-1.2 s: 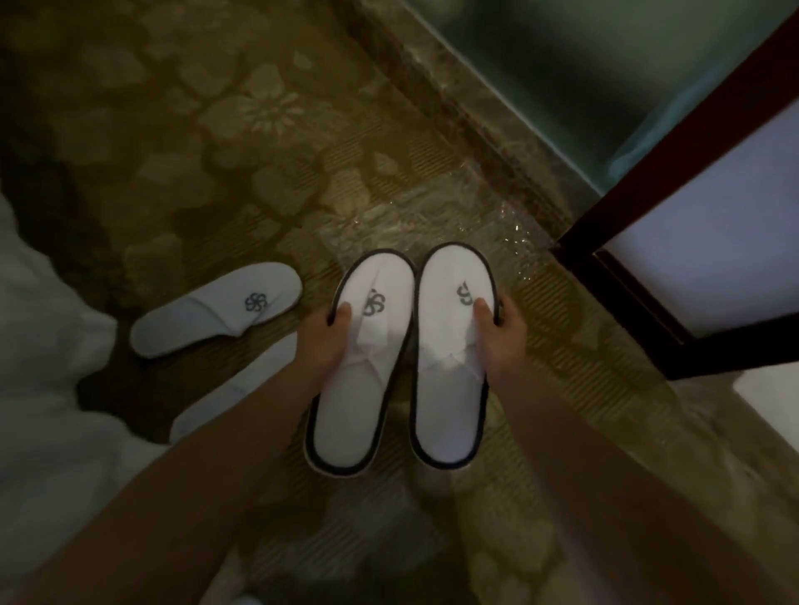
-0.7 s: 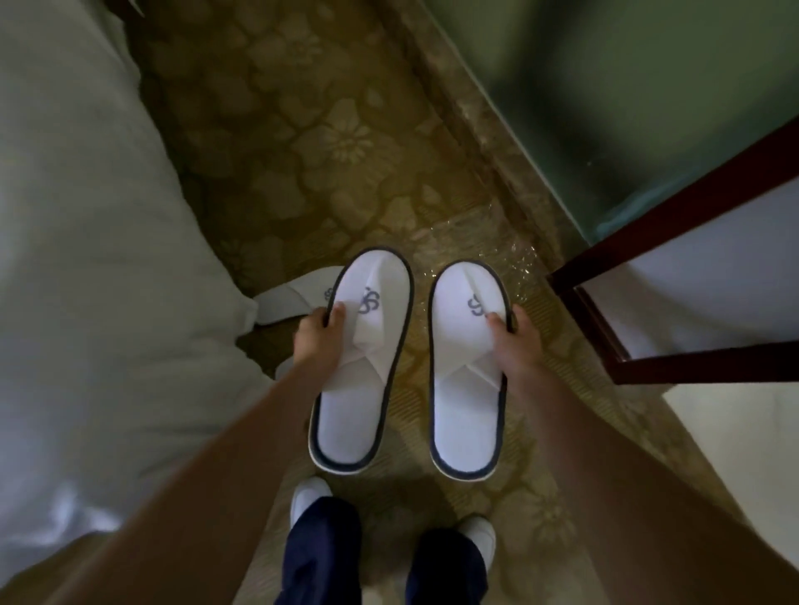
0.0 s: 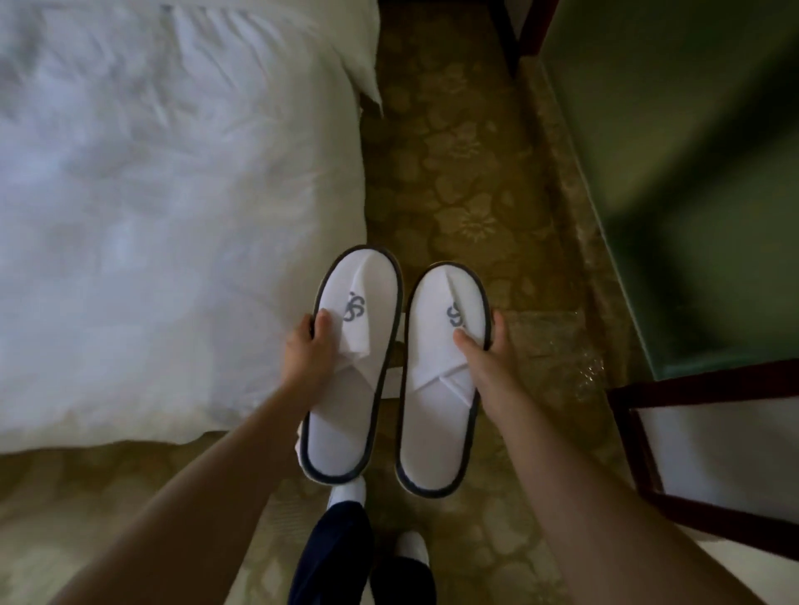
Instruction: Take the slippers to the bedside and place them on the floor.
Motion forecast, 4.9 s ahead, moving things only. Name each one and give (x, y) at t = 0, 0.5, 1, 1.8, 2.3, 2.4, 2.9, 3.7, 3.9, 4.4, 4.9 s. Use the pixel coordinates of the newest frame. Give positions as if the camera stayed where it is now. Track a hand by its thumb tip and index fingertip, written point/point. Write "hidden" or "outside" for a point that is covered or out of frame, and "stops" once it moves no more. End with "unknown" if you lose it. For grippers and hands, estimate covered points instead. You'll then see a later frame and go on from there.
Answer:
white slipper with dark trim: (351, 363) (189, 483) outside outside outside outside outside outside outside outside outside
white slipper with dark trim: (442, 378) (308, 453) (93, 589) outside outside outside outside outside outside outside outside
left hand: (322, 312)/(331, 338) (134, 439)/(148, 470) outside outside outside outside outside outside outside outside outside
right hand: (456, 328)/(493, 305) (296, 381)/(314, 346) (37, 516)/(91, 464) outside outside outside outside outside outside outside outside

